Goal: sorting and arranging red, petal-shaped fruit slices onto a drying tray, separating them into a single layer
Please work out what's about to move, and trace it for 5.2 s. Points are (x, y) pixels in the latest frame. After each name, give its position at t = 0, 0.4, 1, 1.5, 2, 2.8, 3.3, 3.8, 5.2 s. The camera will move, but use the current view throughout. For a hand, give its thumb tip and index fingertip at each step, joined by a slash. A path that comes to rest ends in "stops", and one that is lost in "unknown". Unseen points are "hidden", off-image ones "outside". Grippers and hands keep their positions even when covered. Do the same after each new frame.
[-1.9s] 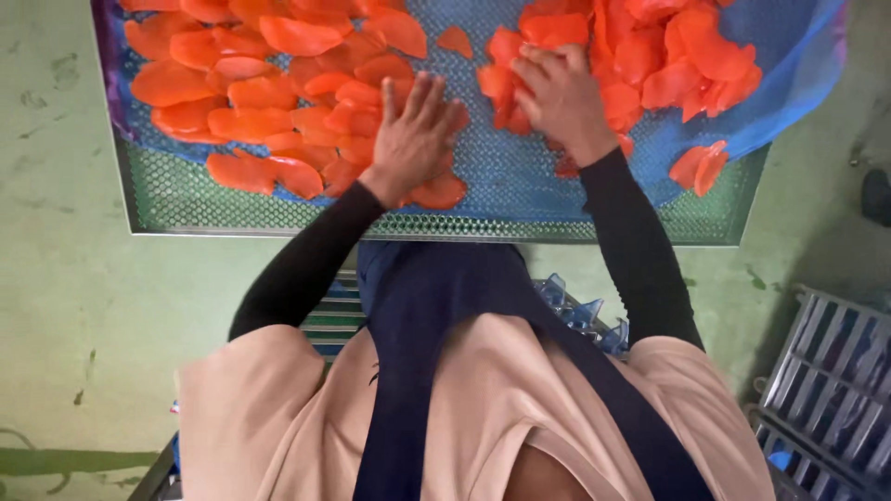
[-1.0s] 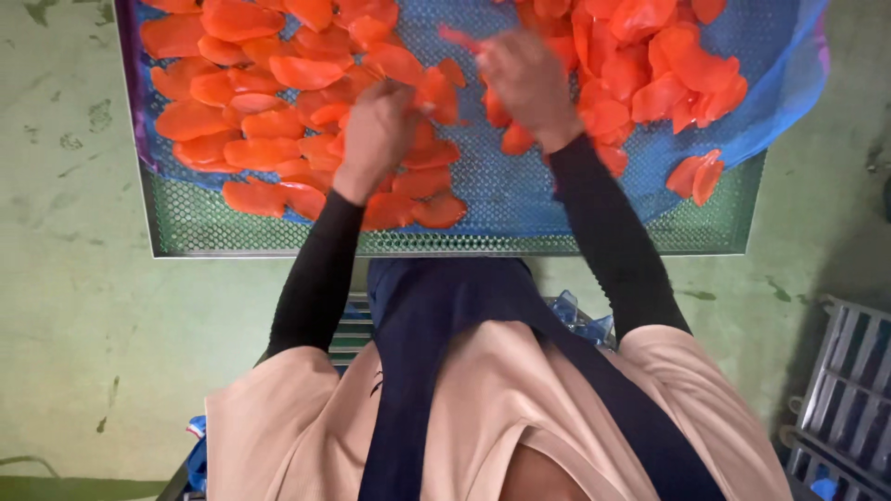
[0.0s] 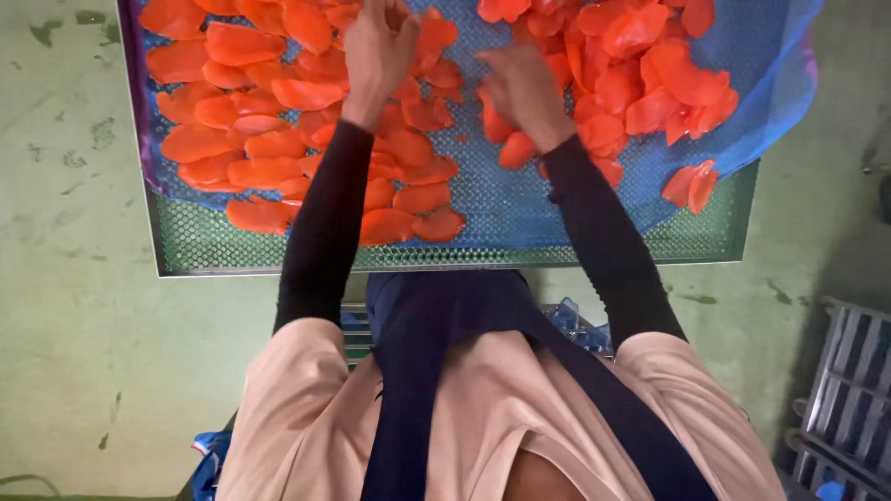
long red fruit slice: (432, 35) (403, 27) hidden hidden hidden hidden hidden hidden hidden
stack of red fruit slices: hidden hidden (505, 23) (459, 14) (306, 27) outside hidden hidden hidden
left hand: (415, 16)/(399, 21) (458, 87)/(455, 74) (441, 56)/(438, 38) (460, 48)/(446, 14) (313, 49)/(319, 36) (296, 25)/(293, 4) outside outside (459, 61)/(488, 36)
right hand: (488, 79)/(481, 81) (501, 103)/(519, 52) outside/(529, 8) (485, 11)/(477, 16) (304, 72)/(306, 17) (294, 29)/outside (461, 19)/outside (530, 136)/(551, 93) (536, 149)/(541, 108)

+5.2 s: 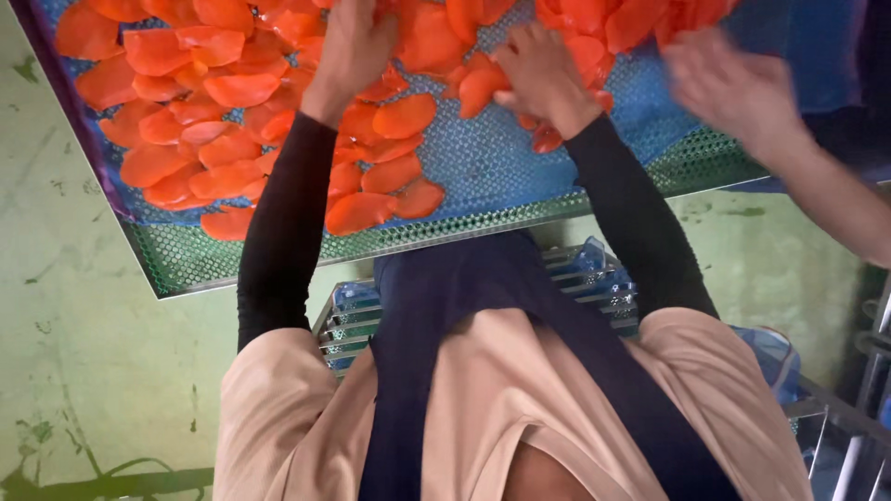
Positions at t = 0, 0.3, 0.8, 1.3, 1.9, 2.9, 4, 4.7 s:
clump of red fruit slices: hidden hidden hidden hidden (477, 40) (395, 112) (330, 127) (315, 141)
oval red fruit slice: hidden hidden hidden hidden hidden (442, 64) (421, 71) (423, 68)
left hand: (377, 21)/outside (407, 80)/(416, 56) (432, 156)/(439, 135) (435, 162)/(434, 158) (445, 133)/(424, 93) (395, 124)/(401, 125) (314, 118)/(317, 136) (319, 129)/(316, 115)
right hand: (500, 98)/(496, 49) (504, 90)/(524, 71) (468, 171)/(465, 162) (451, 56)/(416, 8) (459, 69)/(480, 27) (430, 88)/(432, 52) (417, 82)/(430, 71) outside/(433, 0)

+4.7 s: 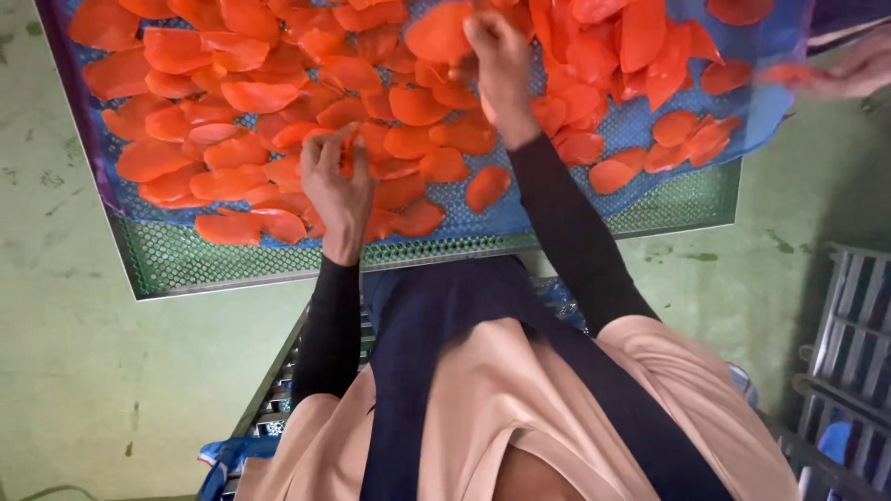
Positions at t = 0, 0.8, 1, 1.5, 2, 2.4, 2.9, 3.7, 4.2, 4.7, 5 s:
bunch of red fruit slices: hidden (501, 185) (500, 154) (479, 187) (504, 176) (496, 184) (463, 189) (468, 203) hidden hidden hidden
oblong red fruit slice: hidden (554, 165) (573, 160) (544, 168) (517, 140) stops
left hand: (351, 136)/(350, 123) (492, 188)/(492, 176) (502, 153)/(508, 136) (480, 192)/(485, 192) (517, 189)/(477, 162) (495, 196)/(495, 171) (485, 210)/(464, 166) (469, 186)/(450, 168) (406, 214)/(398, 203) (476, 241)/(472, 230) (520, 210)/(509, 180)
right hand: (474, 31)/(470, 32) (578, 192)/(581, 159) (588, 172)/(598, 159) (577, 182)/(558, 167) (523, 190)/(515, 174) (529, 195)/(526, 179) (509, 215)/(498, 208) (487, 213)/(491, 204) (475, 240)/(493, 212) (503, 197)/(501, 180) (625, 191)/(618, 149)

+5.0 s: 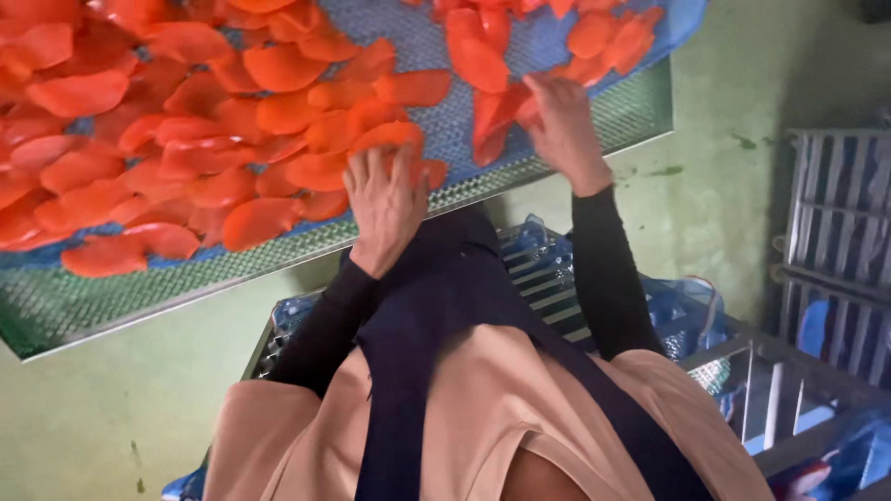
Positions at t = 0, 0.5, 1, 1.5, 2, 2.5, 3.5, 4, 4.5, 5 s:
folded red fruit slices: (497, 118) (503, 125) (535, 96) (498, 104) (481, 146) (433, 126) hidden hidden hidden hidden
orange-red fruit slice: (543, 101) (543, 101) (543, 101) (543, 101) (543, 101) (543, 101) (553, 133) (516, 135) (512, 133) (554, 99)
left hand: (427, 168)/(405, 136) (483, 111)/(478, 117) (453, 154)/(437, 95) (477, 124)/(481, 134) (475, 161)/(469, 163) (430, 142)/(410, 155) (498, 58)/(505, 44) (486, 66)/(491, 48) (511, 168)/(516, 150) (573, 109)/(583, 73)
right hand: (544, 121)/(524, 75) (530, 120)/(540, 111) (556, 78)/(551, 60) (512, 129)/(510, 76) (483, 166)/(476, 118) (472, 184)/(470, 127) (581, 126)/(579, 108) (548, 140)/(546, 115) (555, 127)/(551, 113) (601, 104)/(587, 90)

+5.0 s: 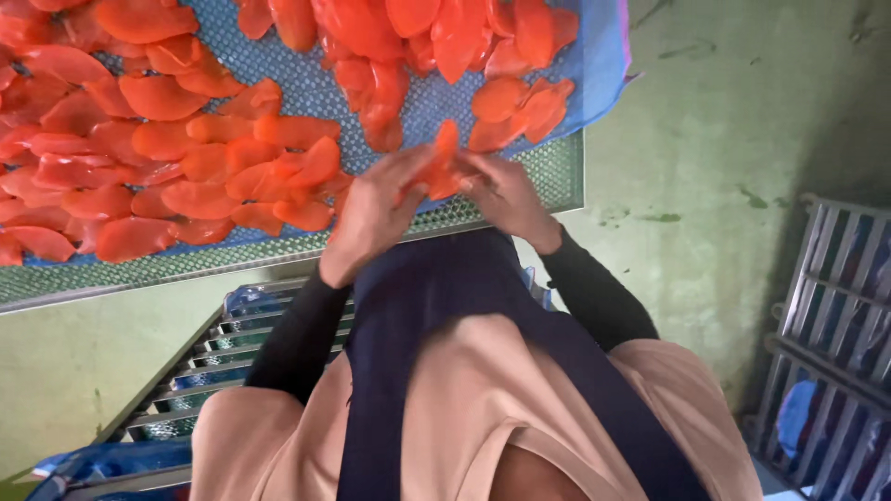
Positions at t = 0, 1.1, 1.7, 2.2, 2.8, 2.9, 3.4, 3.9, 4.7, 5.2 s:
stack of red fruit slices: hidden hidden hidden hidden hidden hidden hidden hidden (353, 28) (247, 43)
left hand: (424, 185)/(434, 151) (360, 177)/(366, 170) (385, 115)/(373, 123) (400, 117)/(347, 109) (350, 168)/(329, 115) (357, 139)/(337, 106) (366, 101)/(356, 83) (316, 131)/(298, 118) (273, 109)/(288, 112) (264, 83)/(276, 82)
right hand: (456, 183)/(451, 164) (449, 142)/(425, 138) (385, 96)/(386, 94) (382, 123)/(389, 102) (378, 142)/(376, 102) (379, 113)/(365, 76) (389, 138)/(389, 106) (401, 92)/(363, 80) (364, 19)/(352, 10) (258, 94)/(243, 11)

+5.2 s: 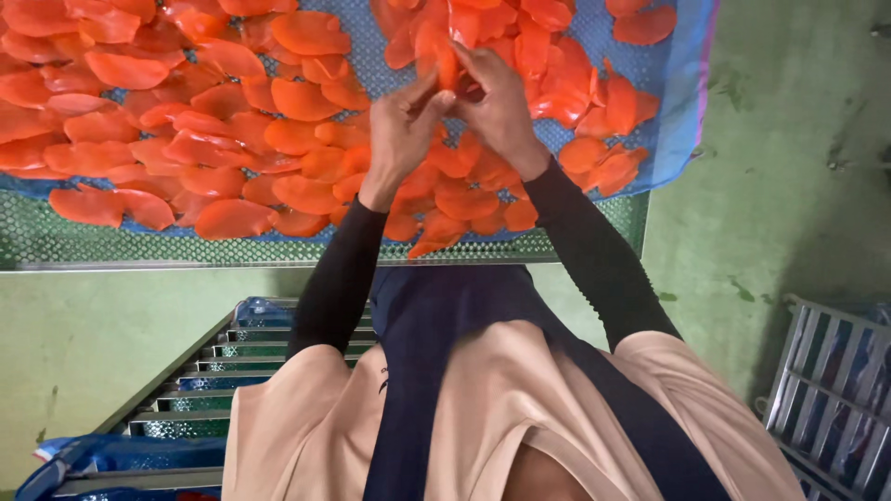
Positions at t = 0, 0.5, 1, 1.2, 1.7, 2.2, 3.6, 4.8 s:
stack of red fruit slices: (440, 60) (404, 82) (383, 75) (382, 46) hidden hidden hidden hidden
left hand: (446, 92)/(451, 94) (392, 112)/(395, 85) (371, 126)/(363, 75) (311, 119)/(304, 91) (365, 54)/(357, 35) (401, 50)/(401, 27) (454, 127)/(446, 110) (563, 93)/(561, 67)
right hand: (428, 102)/(442, 36) (431, 81)/(419, 70) (384, 101)/(381, 102) (398, 76)/(384, 65) (511, 88)/(526, 27) (545, 123)/(568, 88) (578, 141)/(566, 114) (576, 93)/(594, 35)

